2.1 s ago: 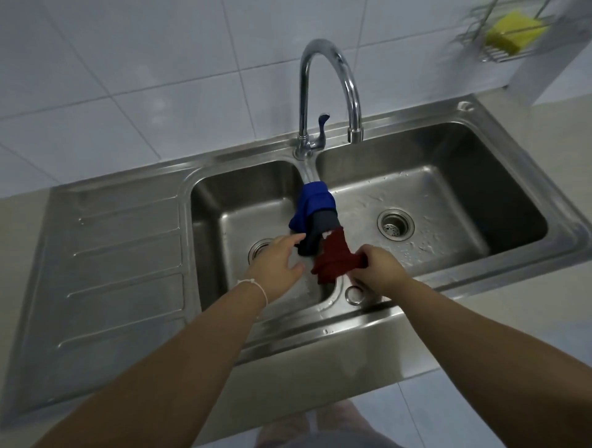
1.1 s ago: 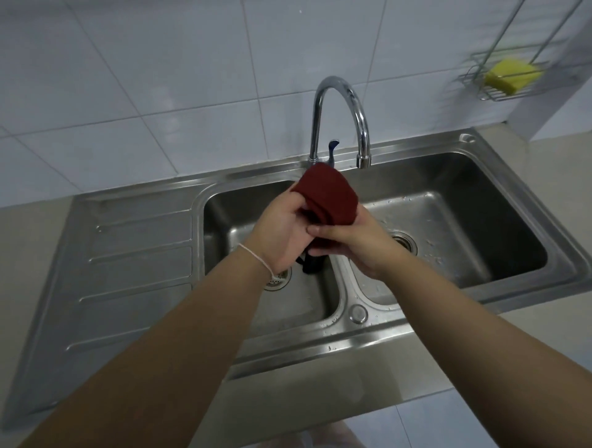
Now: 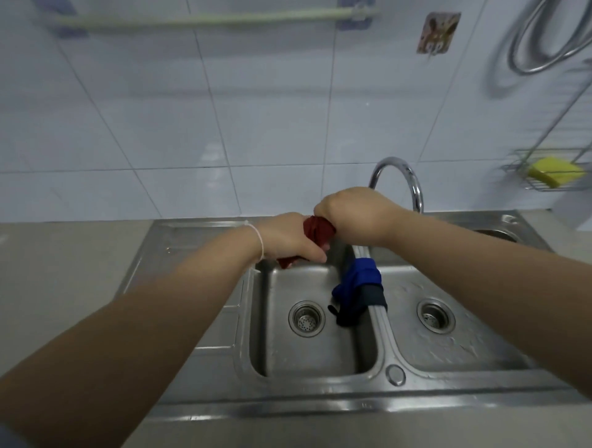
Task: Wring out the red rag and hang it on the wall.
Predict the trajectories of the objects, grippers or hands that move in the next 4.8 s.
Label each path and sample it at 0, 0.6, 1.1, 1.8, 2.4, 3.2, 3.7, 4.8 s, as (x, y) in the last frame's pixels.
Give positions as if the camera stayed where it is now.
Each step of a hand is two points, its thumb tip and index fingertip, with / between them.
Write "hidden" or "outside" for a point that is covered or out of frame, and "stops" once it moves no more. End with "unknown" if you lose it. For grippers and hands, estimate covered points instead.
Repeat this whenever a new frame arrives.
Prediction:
red rag: (316, 231) (316, 230) (316, 228) (312, 222) (309, 166) (340, 183) (352, 166) (307, 169)
left hand: (322, 258)/(324, 250) (306, 237)/(310, 219) (303, 228)/(307, 215) (304, 227)/(313, 211) (322, 144)/(325, 140) (285, 75)/(291, 77) (327, 90)/(329, 112) (246, 139)/(259, 150)
right hand: (331, 226)/(330, 228) (322, 246)/(318, 252) (324, 249)/(316, 248) (319, 231)/(316, 202) (315, 143)/(316, 126) (382, 66)/(386, 36) (368, 56)/(372, 25) (371, 23)/(370, 21)

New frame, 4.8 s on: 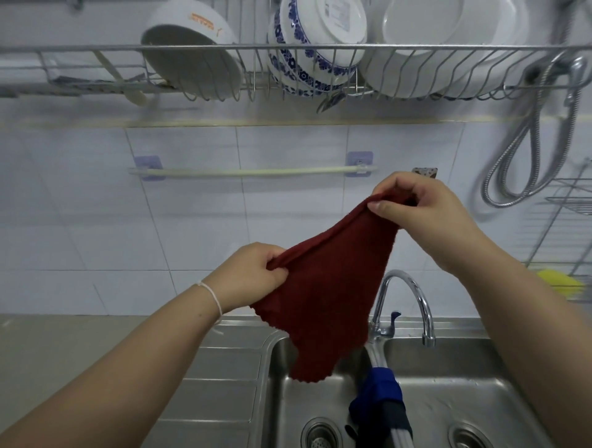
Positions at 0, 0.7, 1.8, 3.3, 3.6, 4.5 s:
red rag: (328, 296) (315, 312) (236, 253) (241, 215) (241, 209) (232, 211)
left hand: (280, 268)/(289, 277) (259, 259)/(273, 261) (139, 196)/(143, 210) (182, 161)/(176, 167) (183, 164)/(177, 173) (153, 178)/(160, 187)
right hand: (371, 203)/(370, 203) (384, 270)/(391, 265) (271, 185)/(273, 185) (221, 181)/(233, 172) (228, 172)/(227, 169) (242, 183)/(245, 189)

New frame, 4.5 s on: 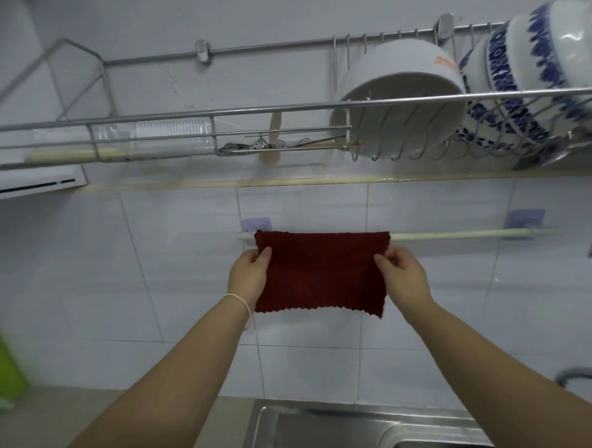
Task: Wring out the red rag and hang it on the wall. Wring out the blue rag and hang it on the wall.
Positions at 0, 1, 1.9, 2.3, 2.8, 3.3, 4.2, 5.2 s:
red rag: (322, 270) (315, 264) (294, 254) stops
left hand: (269, 246)/(273, 256) (252, 235)/(255, 242) (406, 354)/(409, 341) outside/(493, 436) outside outside outside unknown
right hand: (379, 252)/(380, 259) (387, 244)/(389, 246) (497, 360)/(495, 359) outside outside outside outside unknown

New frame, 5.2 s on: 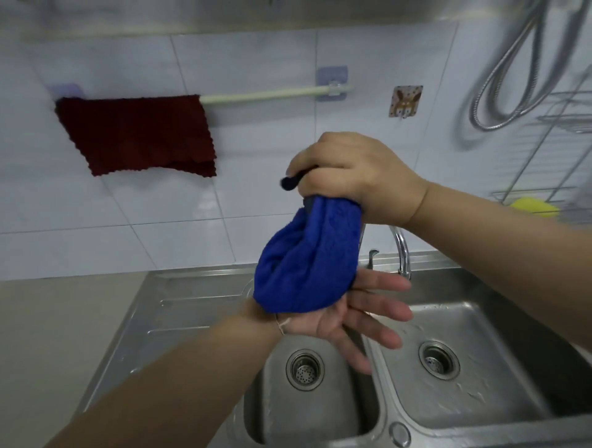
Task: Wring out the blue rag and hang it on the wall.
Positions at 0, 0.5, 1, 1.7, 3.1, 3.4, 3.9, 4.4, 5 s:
blue rag with dark gray backing: (334, 268) (326, 255) (311, 263) (317, 278) (321, 277) (314, 259) (315, 258) (323, 281) (311, 308)

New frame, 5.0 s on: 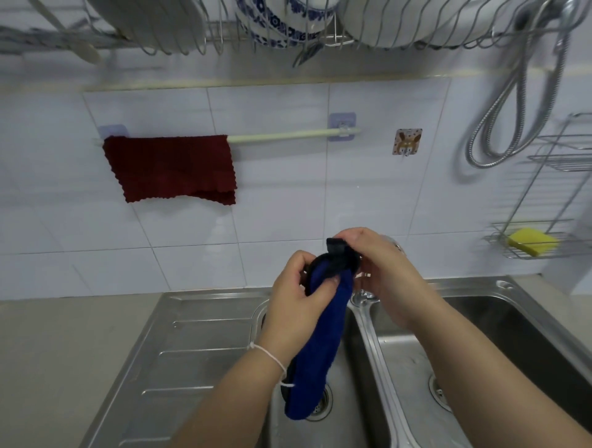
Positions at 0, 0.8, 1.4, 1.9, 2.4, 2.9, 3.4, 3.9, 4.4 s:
blue rag with dark gray backing: (324, 328) (348, 300) (360, 308) (332, 288) (328, 265) (330, 295) (299, 237) (296, 233) (284, 167)
left hand: (336, 273)/(328, 269) (309, 252)/(325, 239) (384, 275)/(338, 241) (259, 225)/(267, 227) (257, 234)/(260, 228) (253, 228)/(265, 226) (233, 169)/(242, 175) (228, 136)/(223, 162) (199, 86)/(202, 91)
right hand: (342, 244)/(333, 248) (378, 247)/(370, 234) (355, 217)/(341, 232) (421, 191)/(422, 206) (424, 224)/(415, 211) (392, 245)/(374, 233) (393, 200)/(375, 193) (379, 164)/(384, 173) (342, 97)/(344, 100)

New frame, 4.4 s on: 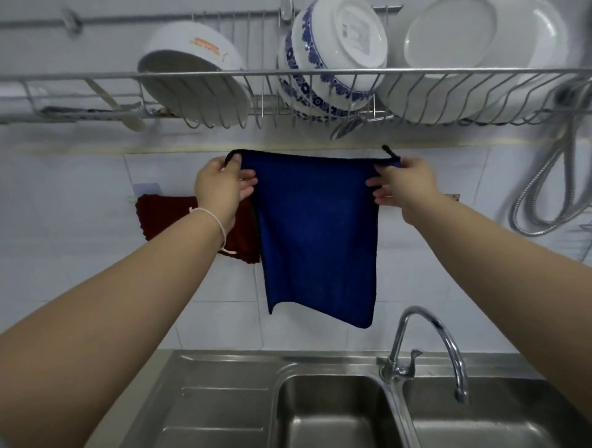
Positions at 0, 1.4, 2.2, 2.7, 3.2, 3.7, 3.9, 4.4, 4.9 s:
blue rag with dark gray backing: (317, 236) (310, 243) (309, 241) (307, 245) (297, 226) (306, 235) stops
left hand: (237, 155)/(239, 159) (276, 189)/(276, 188) (261, 229)/(251, 216) (244, 179)/(252, 192) (229, 185)/(223, 199) (247, 186)/(231, 178) (240, 195)/(230, 206) (234, 188)/(229, 202) (241, 201)/(244, 194)
right hand: (380, 168)/(383, 170) (341, 203)/(344, 183) (365, 215)/(373, 220) (375, 192)/(373, 198) (369, 181)/(372, 195) (374, 189)/(377, 210) (373, 208)/(370, 212) (381, 193)/(380, 200) (368, 198)/(360, 189)

